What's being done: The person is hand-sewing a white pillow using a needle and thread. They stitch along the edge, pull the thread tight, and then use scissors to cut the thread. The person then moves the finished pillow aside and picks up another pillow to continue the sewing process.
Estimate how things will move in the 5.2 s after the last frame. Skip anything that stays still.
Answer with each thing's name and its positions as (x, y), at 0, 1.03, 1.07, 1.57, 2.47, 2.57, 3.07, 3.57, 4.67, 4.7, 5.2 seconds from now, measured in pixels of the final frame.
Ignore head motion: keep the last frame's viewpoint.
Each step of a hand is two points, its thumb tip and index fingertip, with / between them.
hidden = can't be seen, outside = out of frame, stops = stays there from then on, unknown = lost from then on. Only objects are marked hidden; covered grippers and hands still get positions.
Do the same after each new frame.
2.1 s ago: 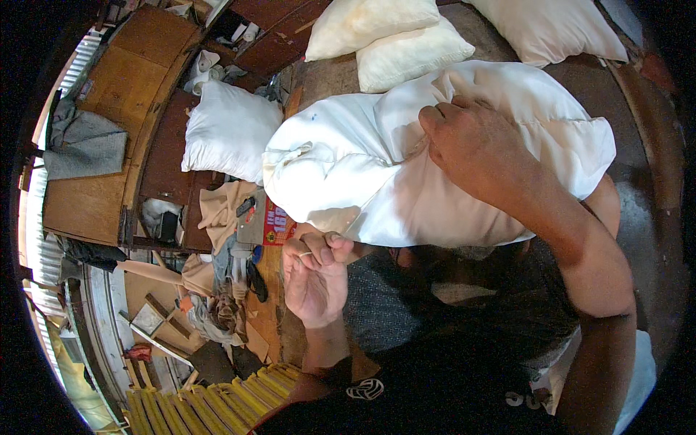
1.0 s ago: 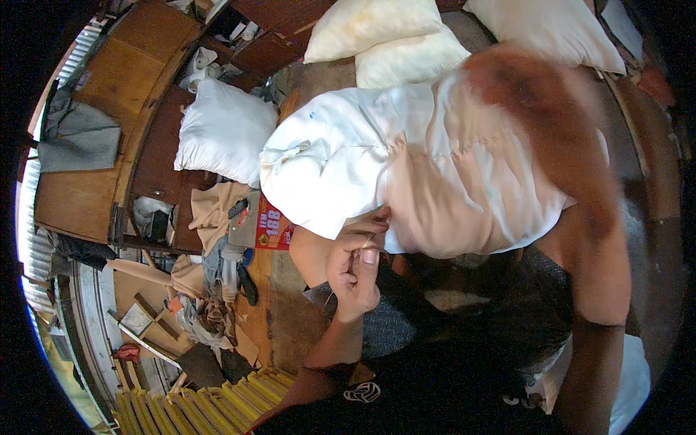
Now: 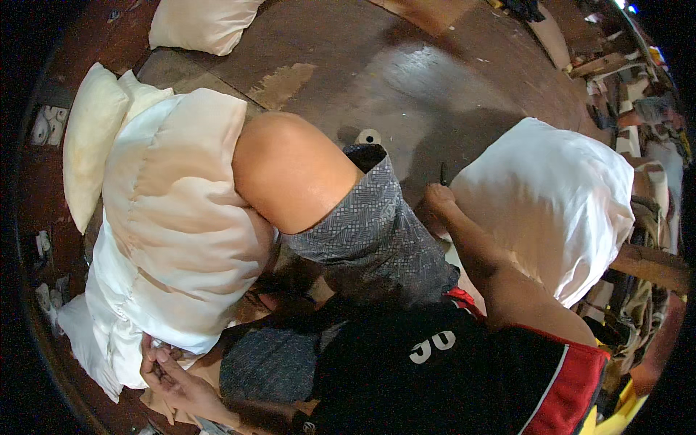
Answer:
red-handled scissors: (444, 179) (434, 173) (431, 174) (435, 180) (275, 82) (208, 201) (245, 295) (235, 297) (394, 62) (394, 69) hidden
sewing needle with thread: hidden hidden hidden hidden hidden hidden (152, 347) (153, 345) (138, 363) (138, 367) (111, 372)
left hand: (157, 351)/(152, 346) (166, 349)/(158, 338) (165, 346)/(159, 335) (158, 346)/(158, 342) (155, 331)/(143, 322) (158, 330)/(147, 326) (158, 338)/(151, 350) (157, 342)/(152, 353) (143, 369)/(140, 358) (142, 371)/(140, 359) unknown
right hand: (425, 199)/(430, 193) (421, 192)/(431, 175) (422, 195)/(431, 177) (420, 203)/(431, 187) (253, 147)/(233, 134) (177, 281)/(176, 258) (214, 354)/(229, 341) (209, 353)/(223, 346) (345, 73)/(344, 56) (355, 68)/(356, 51) (384, 35)/(386, 22)

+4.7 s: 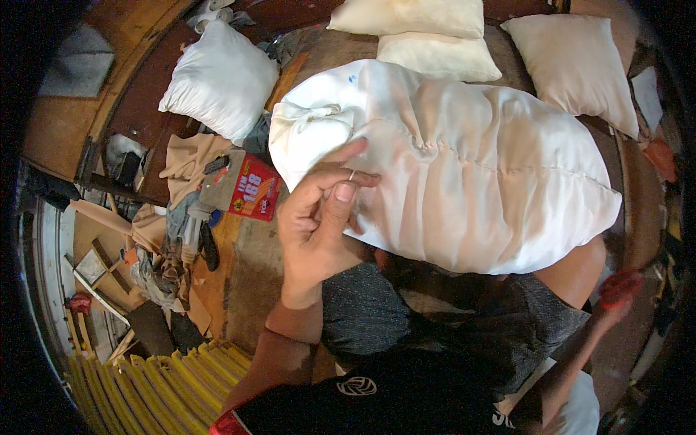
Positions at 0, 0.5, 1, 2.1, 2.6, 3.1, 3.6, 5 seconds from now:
red-handled scissors: (623, 285) hidden hidden hidden (578, 349) (578, 349) hidden hidden
sewing needle with thread: (352, 175) (377, 145) (431, 86) hidden hidden hidden hidden hidden
left hand: (355, 185)/(365, 176) (169, 84)/(214, 55) outside unknown
right hand: (617, 260)/(622, 250) (620, 243)/(628, 238) (651, 220)/(661, 189) (393, 188)/(389, 140) (481, 129)/(448, 139) unknown

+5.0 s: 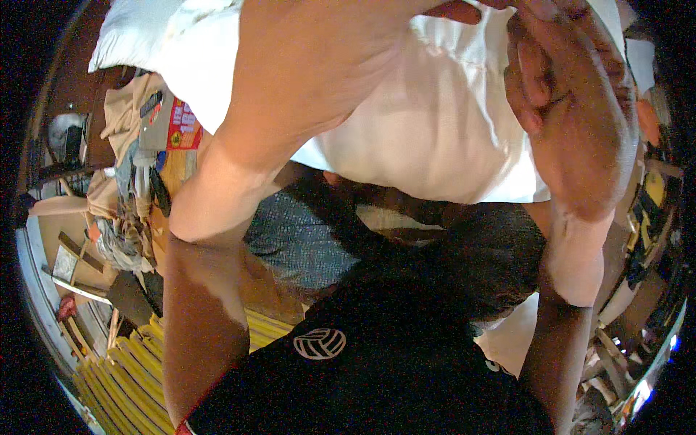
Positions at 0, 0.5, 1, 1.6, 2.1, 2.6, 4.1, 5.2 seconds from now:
sewing needle with thread: hidden hidden (493, 2) (487, 9) (481, 18) (475, 20) (521, 6) (457, 12)
left hand: outside outside (476, 4)/(484, 3) (456, 44)/(478, 17) (459, 12)/(477, 2) (446, 28)/(459, 8) (501, 118)/(512, 2) (431, 15)/(442, 0)
right hand: (581, 13)/outside (598, 25)/(563, 0) (509, 30)/(500, 25) (528, 30)/(517, 30) (504, 32)/(498, 31) (497, 41)/(497, 26) (534, 38)/(543, 10) (481, 41)/(469, 24)

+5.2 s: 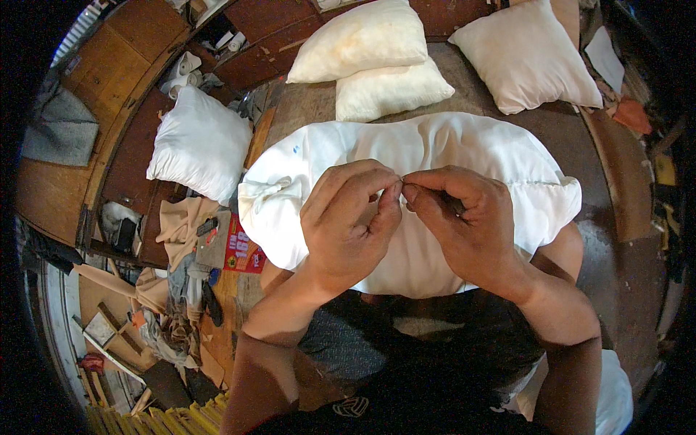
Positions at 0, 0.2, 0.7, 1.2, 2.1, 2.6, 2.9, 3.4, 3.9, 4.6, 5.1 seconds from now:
red-handled scissors: hidden hidden hidden hidden hidden hidden hidden hidden (630, 235) (460, 250) (460, 245)
sewing needle with thread: (400, 181) (392, 182) (364, 167) (400, 186) (430, 182) (440, 204) (449, 209) (439, 198) (418, 165) (395, 186) (408, 197)
left hand: (388, 186)/(389, 179) (385, 180)/(383, 174) (341, 153)/(353, 157) (393, 185)/(394, 173) (415, 201)/(413, 193) (417, 218)/(415, 209) (435, 218)/(433, 210) (428, 210)/(426, 204) (403, 180)/(400, 172) (385, 192)/(388, 186) (403, 204)/(402, 199)
right hand: (416, 195)/(410, 184) (412, 195)/(406, 182) (413, 196)/(411, 189) (408, 201)/(411, 194) (451, 178)/(448, 170) (617, 204)/(619, 196) (621, 190)/(623, 183) (622, 189)/(623, 182) (632, 224)/(632, 207) (436, 282)/(465, 235) (441, 279)/(468, 244)

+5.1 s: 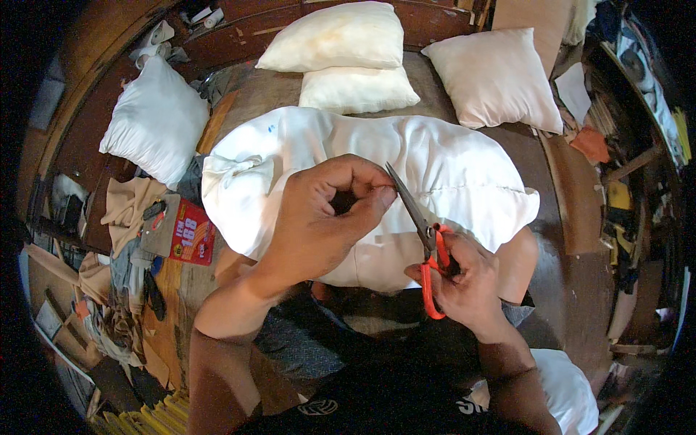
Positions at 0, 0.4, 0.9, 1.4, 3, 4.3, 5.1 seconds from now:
large white pillow with stitched seam: (375, 198) (375, 198) (375, 198) (365, 171) hidden (464, 172) (545, 131)
red-handled scissors: (428, 241) (561, 235) hidden hidden hidden hidden hidden
sewing needle with thread: (391, 189) hidden hidden hidden hidden hidden (364, 246)
left hand: (386, 195)/(385, 190) (378, 218)/(376, 212) (389, 372)/(392, 364) (383, 260)/(390, 253) (362, 287)/(363, 279) (376, 278)/(381, 273) (356, 274)/(363, 267)
right hand: (409, 274)/(436, 241) (555, 236)/(553, 230) (518, 291)/(519, 291) (534, 230)/(532, 197) unknown

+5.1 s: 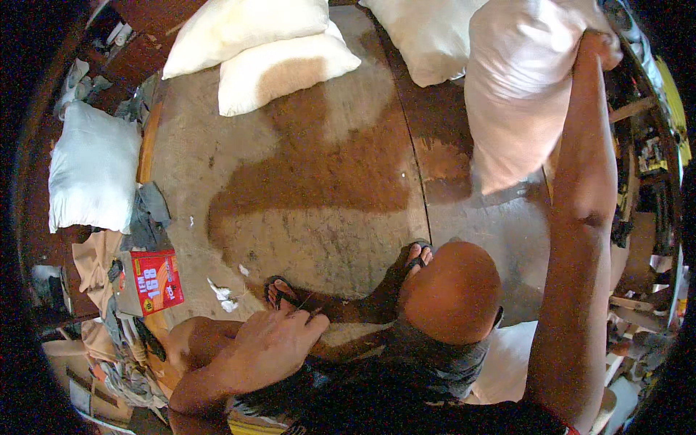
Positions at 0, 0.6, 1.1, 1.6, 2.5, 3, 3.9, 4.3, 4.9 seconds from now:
large white pillow with stitched seam: (527, 87) (485, 77) (485, 77) (485, 77) (485, 77) (485, 77) (485, 77) (485, 77) hidden
white stuffed pillow with open end: (509, 364) (509, 364) (509, 364) (509, 364) (549, 400) (535, 390) (545, 365) (589, 312) hidden
left hand: (305, 340)/(311, 329) (305, 350)/(301, 339) (275, 294)/(275, 280) (270, 179)/(268, 176) (262, 189)/(259, 190) (265, 182)/(261, 183) (258, 191)/(252, 184) (232, 192)/(228, 184) (161, 164)/(163, 158)
right hand: (572, 53)/(576, 62) (410, 244)/(409, 236) (468, 227)/(452, 227) (507, 349)/(523, 325) (530, 363)/(534, 354) (588, 382)/(587, 380) (617, 366)/(616, 367) unknown

